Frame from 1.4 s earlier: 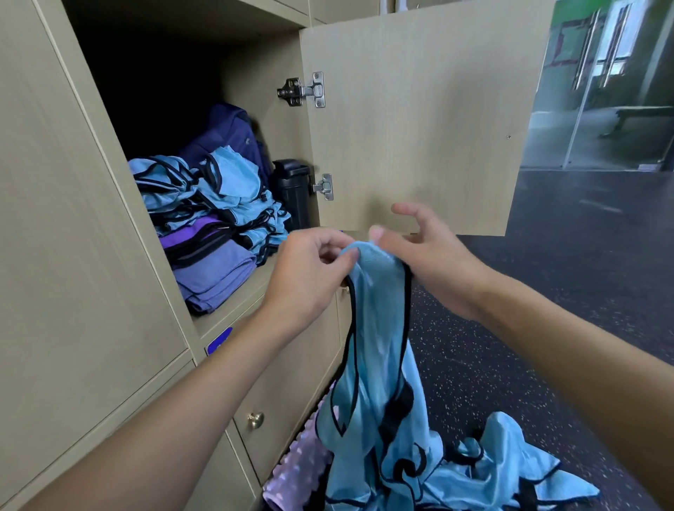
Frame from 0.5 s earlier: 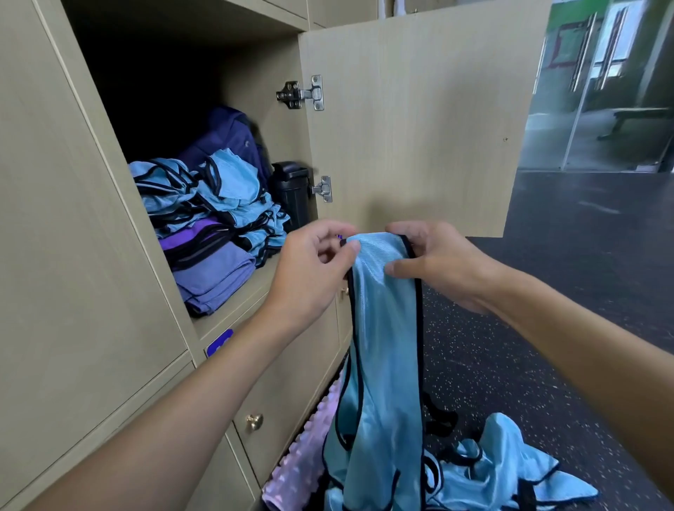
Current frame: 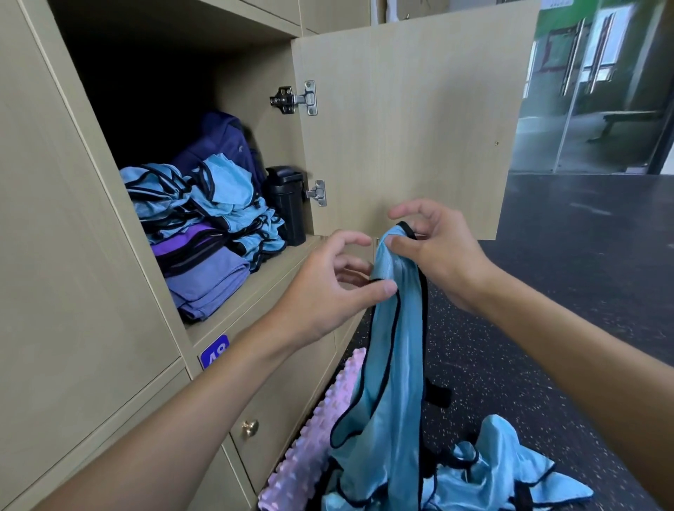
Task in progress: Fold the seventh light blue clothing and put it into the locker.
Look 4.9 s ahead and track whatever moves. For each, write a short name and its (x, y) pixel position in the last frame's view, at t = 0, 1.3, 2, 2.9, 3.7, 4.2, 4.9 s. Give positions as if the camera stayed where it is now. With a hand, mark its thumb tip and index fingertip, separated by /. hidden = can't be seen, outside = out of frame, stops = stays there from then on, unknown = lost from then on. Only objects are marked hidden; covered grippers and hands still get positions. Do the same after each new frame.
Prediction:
light blue vest with black trim: (388, 390) (391, 400) (378, 401) (380, 387) (362, 381) (361, 368) (364, 385)
left hand: (392, 284)/(374, 245) (380, 289)/(392, 280) (378, 251)/(378, 256) (327, 196)/(321, 206) (361, 254)/(353, 221) (320, 239)/(323, 238) (359, 279)/(355, 250)
right hand: (383, 238)/(386, 218) (380, 251)/(380, 235) (361, 281)/(373, 285) (352, 298)/(354, 309) (364, 292)/(365, 300) (374, 284)/(376, 293) (392, 272)/(392, 287)

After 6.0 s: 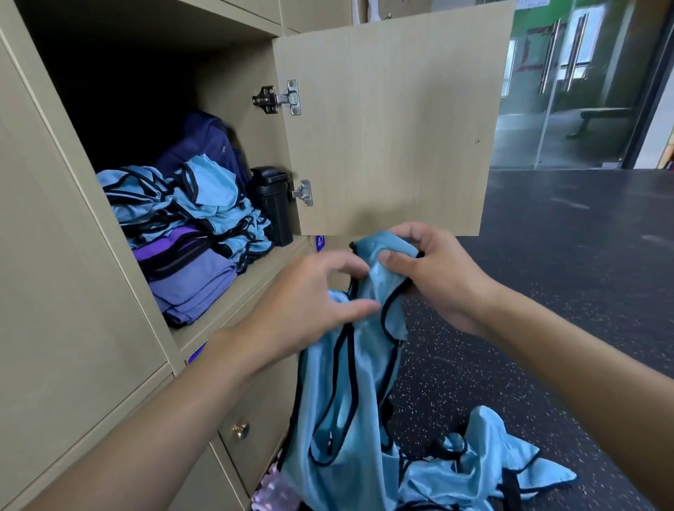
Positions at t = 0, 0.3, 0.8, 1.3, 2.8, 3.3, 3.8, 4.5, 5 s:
light blue vest with black trim: (350, 390) (359, 398) (350, 391) (349, 386) (358, 384) (361, 383) (365, 375) (368, 378) (361, 384)
left hand: (381, 305)/(371, 278) (368, 302)/(371, 300) (347, 245)/(347, 246) (343, 245)/(339, 256) (361, 281)/(354, 269) (350, 257)/(336, 264) (346, 254)/(334, 268) (347, 243)/(363, 243) (365, 242)/(380, 229)
right hand: (379, 252)/(376, 246) (392, 243)/(399, 228) (363, 278)/(364, 262) (397, 224)/(381, 237) (385, 246)/(389, 249) (404, 225)/(438, 256) (398, 228)/(419, 259) (378, 231)/(395, 266) (366, 266)/(354, 269)

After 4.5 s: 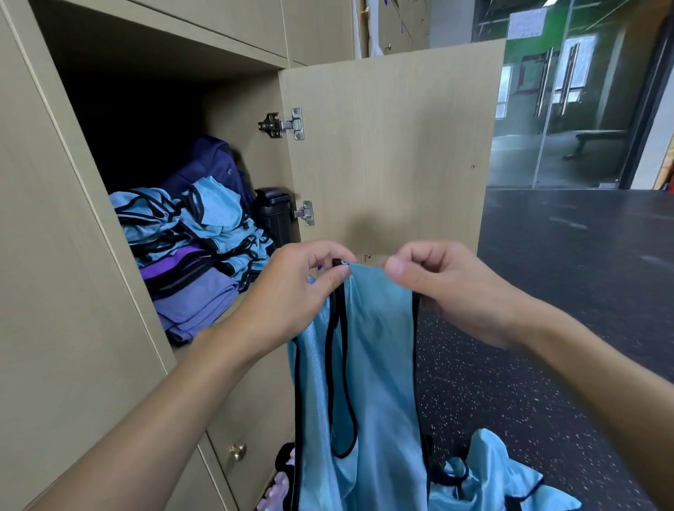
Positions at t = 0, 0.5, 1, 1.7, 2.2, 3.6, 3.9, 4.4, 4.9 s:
light blue vest with black trim: (365, 400) (359, 406) (361, 402) (366, 404) (382, 379) (385, 359) (385, 376) (372, 384) (373, 389)
left hand: (347, 266)/(361, 267) (364, 266)/(378, 255) (373, 280)/(367, 285) (350, 255)/(362, 247) (362, 283)/(345, 266) (343, 275)/(327, 242) (367, 294)/(331, 228) (345, 272)/(318, 231) (346, 293)/(328, 240)
right hand: (375, 258)/(392, 290) (364, 289)/(353, 291) (379, 271)/(377, 271) (358, 292)/(361, 302) (379, 239)/(382, 251) (382, 231)/(406, 197) (383, 241)/(408, 198) (361, 293)/(384, 215) (363, 306)/(384, 222)

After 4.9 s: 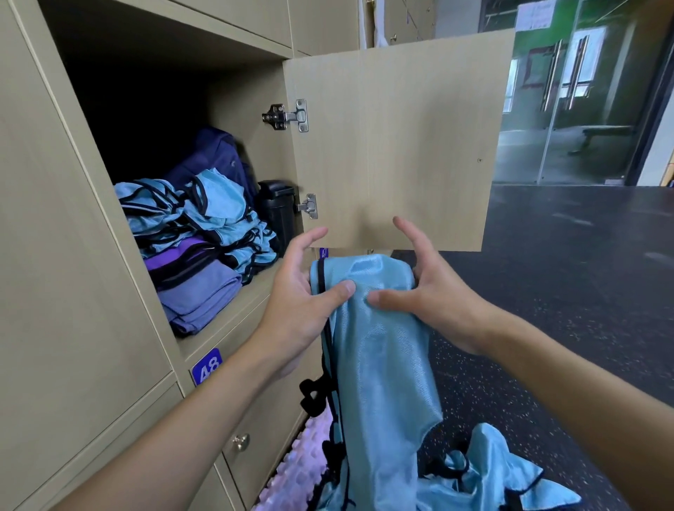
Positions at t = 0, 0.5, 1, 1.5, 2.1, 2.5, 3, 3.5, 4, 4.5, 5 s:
light blue vest with black trim: (377, 381) (377, 384) (400, 377) (355, 366) (366, 368) (385, 371) (339, 366) (369, 379) (374, 373) (351, 365) (395, 378)
left hand: (350, 286)/(333, 232) (343, 273)/(337, 244) (371, 316)/(356, 255) (331, 253)/(324, 221) (363, 290)/(322, 232) (356, 284)/(327, 229) (340, 268)/(316, 219) (330, 273)/(296, 232) (329, 288)/(303, 230) (339, 284)/(334, 275) (326, 305)/(344, 286)
right hand: (368, 298)/(390, 214) (366, 307)/(386, 226) (394, 269)/(422, 207) (387, 267)/(410, 220) (377, 281)/(403, 216) (400, 243)/(442, 212) (351, 315)/(365, 228) (364, 291)/(376, 237) (377, 281)/(403, 230) (366, 320)/(356, 287) (381, 288)/(388, 279)

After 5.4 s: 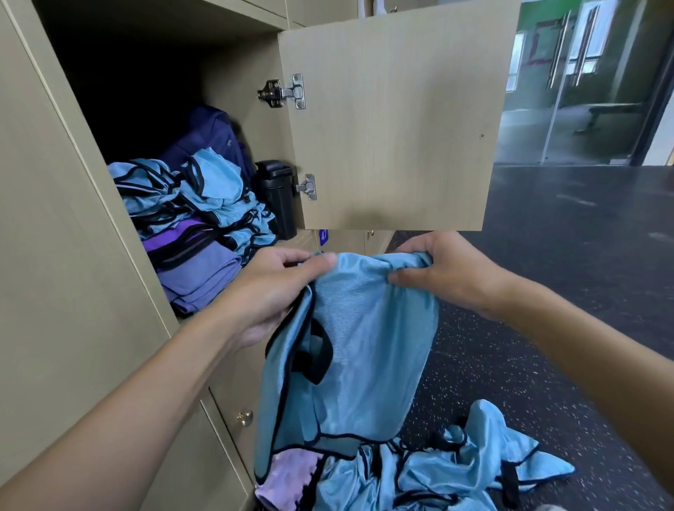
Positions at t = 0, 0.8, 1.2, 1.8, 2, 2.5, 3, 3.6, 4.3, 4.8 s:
light blue vest with black trim: (356, 353) (378, 344) (365, 369) (365, 342) (380, 342) (352, 322) (361, 323) (356, 312) (370, 296) (355, 290)
left hand: (337, 263)/(332, 272) (332, 271)/(305, 288) (338, 247)/(334, 285) (323, 250)/(333, 239) (363, 258)/(318, 222) (344, 265)/(295, 198) (365, 300)/(334, 235) (345, 269)/(318, 217) (360, 324)/(357, 237) (340, 288)/(337, 246)
right hand: (388, 277)/(388, 272) (400, 254)/(415, 262) (344, 297)/(344, 298) (344, 293)/(358, 242) (357, 265)/(381, 220) (353, 284)/(378, 207) (356, 291)/(351, 261) (352, 289)/(354, 230) (364, 266)/(367, 224) (352, 327)/(369, 208)

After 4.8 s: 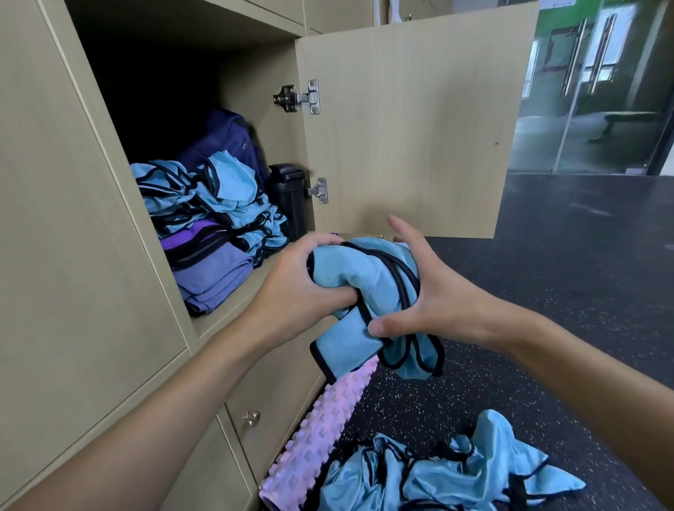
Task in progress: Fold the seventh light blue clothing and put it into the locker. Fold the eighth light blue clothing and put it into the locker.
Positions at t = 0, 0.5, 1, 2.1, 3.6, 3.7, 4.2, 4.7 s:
light blue vest with black trim: (369, 295) (356, 269) (291, 207) (193, 168) (214, 173) (214, 173) hidden hidden
left hand: (353, 292)/(351, 251) (367, 288)/(329, 206) (292, 210)/(262, 186) (215, 171)/(189, 155) (257, 197)/(237, 178) (279, 223)/(262, 206) (388, 396)/(380, 384) (384, 449)/(382, 436)
right hand: (365, 331)/(384, 214) (369, 282)/(380, 220) (294, 232)/(304, 179) (211, 189)/(198, 154) (273, 206)/(264, 165) (295, 233)/(291, 191) (423, 410)/(424, 370) (412, 454)/(415, 434)

